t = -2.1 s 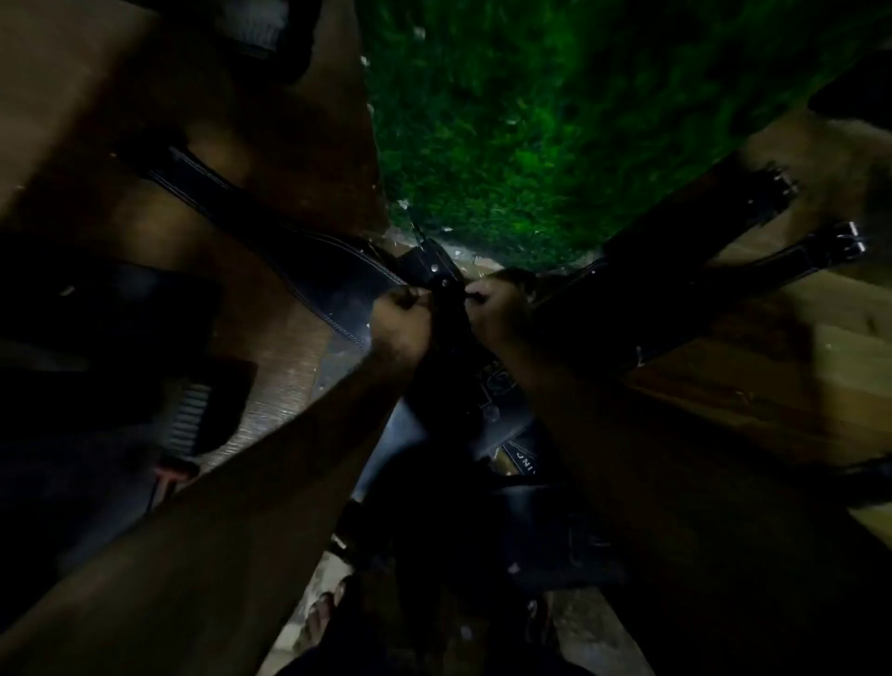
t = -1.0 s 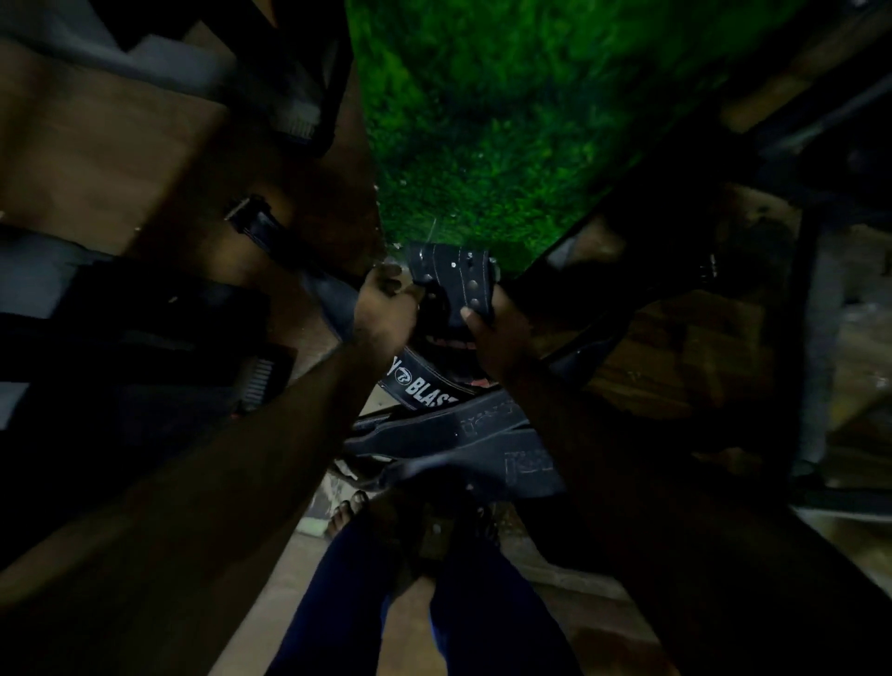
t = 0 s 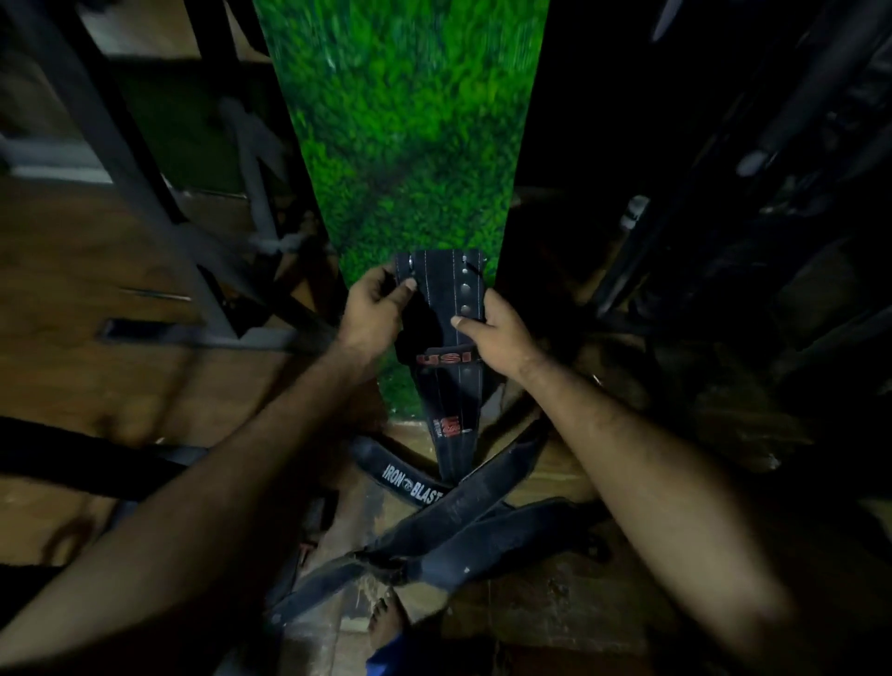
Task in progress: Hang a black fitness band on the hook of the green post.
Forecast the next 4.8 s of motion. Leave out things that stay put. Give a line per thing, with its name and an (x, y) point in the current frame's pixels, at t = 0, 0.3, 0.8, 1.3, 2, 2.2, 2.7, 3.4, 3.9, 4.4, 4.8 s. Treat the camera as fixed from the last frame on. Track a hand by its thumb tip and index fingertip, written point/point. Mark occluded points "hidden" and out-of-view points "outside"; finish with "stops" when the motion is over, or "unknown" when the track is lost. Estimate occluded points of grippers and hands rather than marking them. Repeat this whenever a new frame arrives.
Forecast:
black USI lifting belt with red logo: (446, 365) (450, 321) (378, 325) (284, 133) outside outside hidden hidden outside outside outside
left hand: (410, 285)/(414, 279) (414, 162)/(423, 148) outside unknown
right hand: (452, 321)/(456, 302) (482, 147)/(476, 174) outside unknown

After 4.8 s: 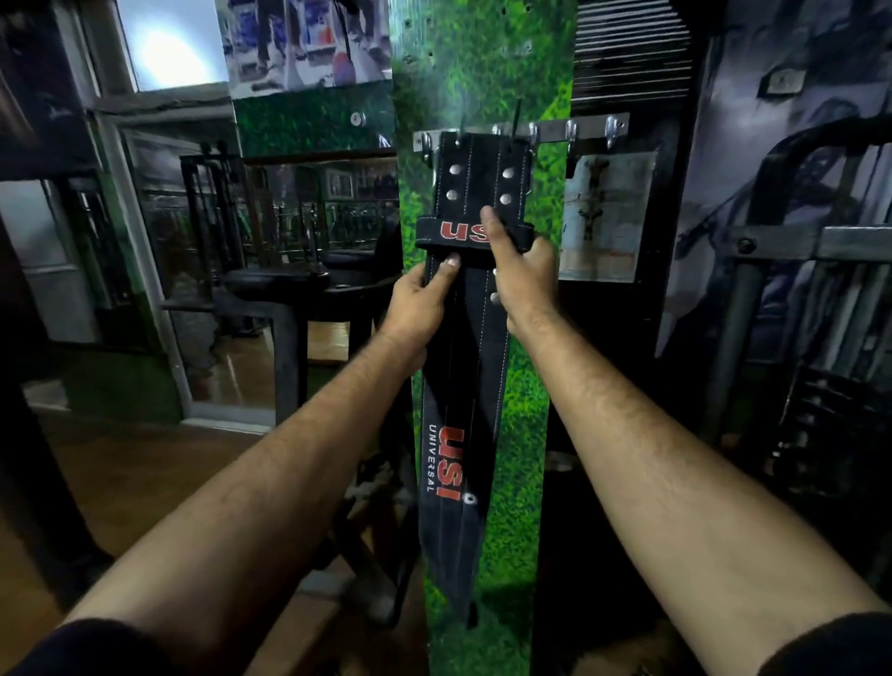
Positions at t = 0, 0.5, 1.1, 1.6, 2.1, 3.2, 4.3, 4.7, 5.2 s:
black USI lifting belt with red logo: (463, 376) (446, 384) (453, 399) (446, 425) (447, 441) (469, 457) (611, 325) (610, 324) (592, 343)
left hand: (456, 261)/(460, 269) (440, 218)/(447, 231) (386, 240)/(401, 256) (398, 302)/(414, 314) (392, 305)/(410, 309) (455, 255)/(481, 279) (602, 131)/(610, 158) (584, 177)/(597, 191) (586, 271)/(592, 277)
right hand: (489, 211)/(489, 236) (473, 281)/(490, 299) (448, 265)/(456, 298) (454, 408)/(489, 407) (458, 337)/(468, 355) (500, 261)/(509, 283) (653, 154)/(647, 163) (633, 184)/(630, 197) (600, 298)/(598, 306)

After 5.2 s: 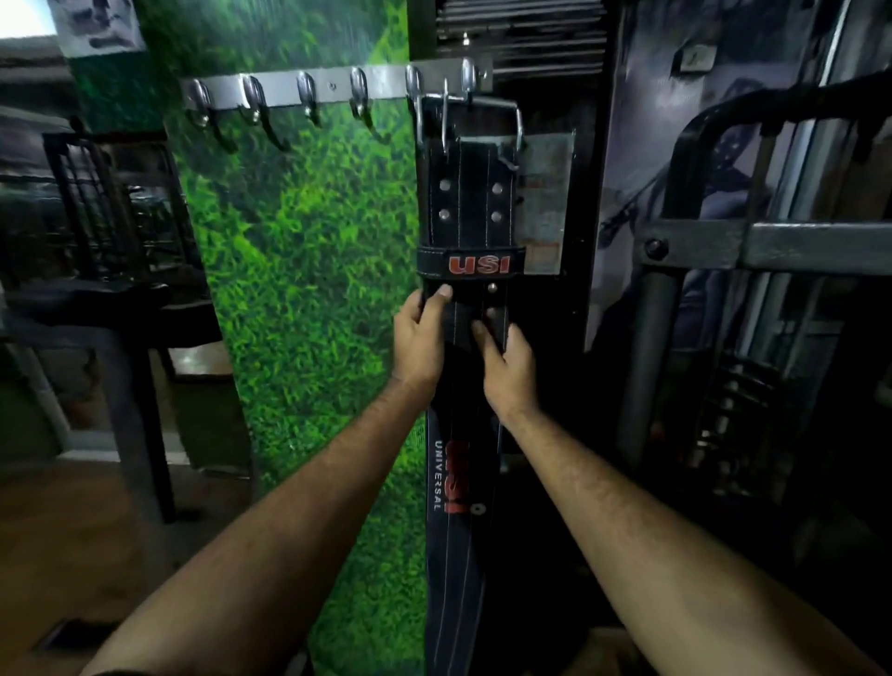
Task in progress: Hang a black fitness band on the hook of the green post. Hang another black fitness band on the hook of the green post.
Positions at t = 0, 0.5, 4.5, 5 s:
black USI lifting belt with red logo: (464, 390) (466, 418) hidden hidden
left hand: (446, 291)/(456, 298) (453, 421)/(457, 431) unknown
right hand: (473, 324)/(477, 333) (473, 417)/(486, 439) unknown

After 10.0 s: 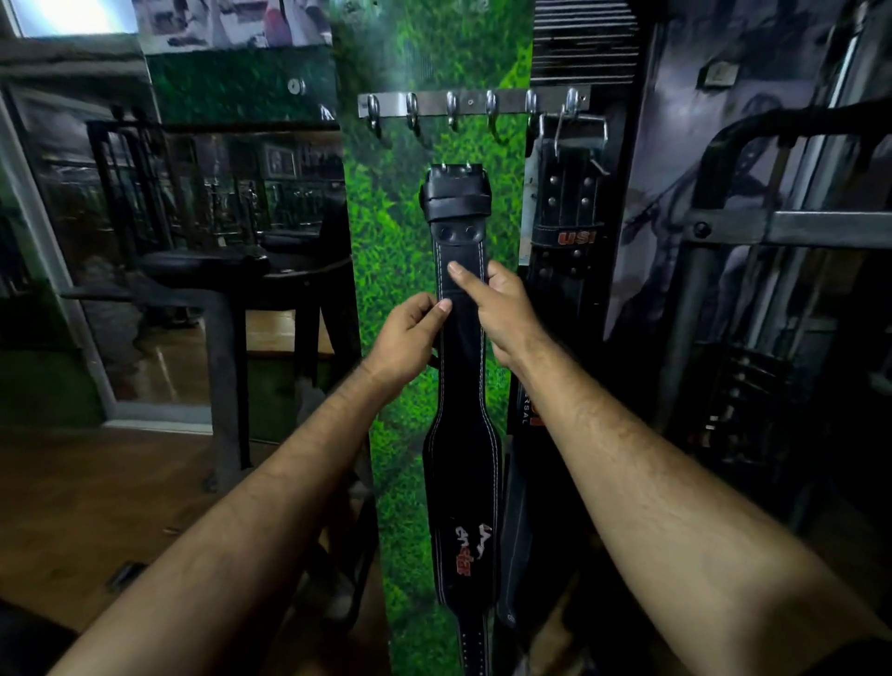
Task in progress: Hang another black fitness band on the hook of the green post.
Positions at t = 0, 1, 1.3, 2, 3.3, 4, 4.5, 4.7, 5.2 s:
black leather Enstar lifting belt: (463, 460) (439, 447) (427, 464) (438, 455) (434, 454) (417, 464) (374, 447) (361, 464) (377, 494)
left hand: (448, 301)/(448, 320) (441, 369)/(422, 387) (427, 419)/(424, 435) (443, 337)/(446, 359) (427, 263)/(429, 282) (403, 273)/(396, 291) (386, 295)/(381, 305) (388, 298)/(387, 307) (382, 307)/(376, 290)
right hand: (451, 273)/(449, 269) (439, 248)/(442, 252) (429, 277)/(428, 278) (445, 260)/(442, 261) (429, 347)/(425, 362) (399, 403)/(410, 406) (431, 312)/(420, 335) (399, 262)/(406, 283) (435, 283)/(423, 280)

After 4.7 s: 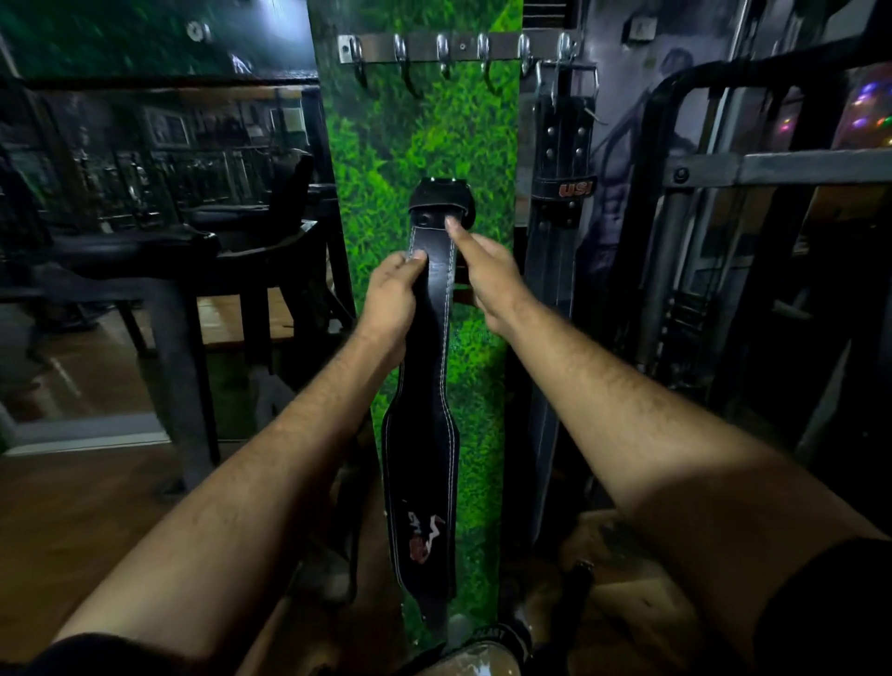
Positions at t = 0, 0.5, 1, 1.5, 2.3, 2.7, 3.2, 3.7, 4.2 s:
black leather Enstar lifting belt: (421, 432) (439, 461) (501, 422) (522, 383) (498, 315) (505, 318) (519, 327) (500, 333) (487, 354)
left hand: (425, 259)/(432, 269) (417, 270)/(406, 253) (484, 198)/(486, 211) (521, 180)/(523, 193) (500, 51)/(505, 80) (501, 92)/(506, 117) (518, 159)/(526, 171) (514, 279)/(511, 287) (508, 368)/(504, 367)
right hand: (439, 220)/(433, 243) (465, 241)/(455, 238) (493, 221)/(488, 215) (529, 179)/(539, 193) (529, 64)/(535, 94) (525, 99)/(526, 124) (529, 179)/(529, 193) (513, 299)/(516, 306) (511, 372)/(513, 381)

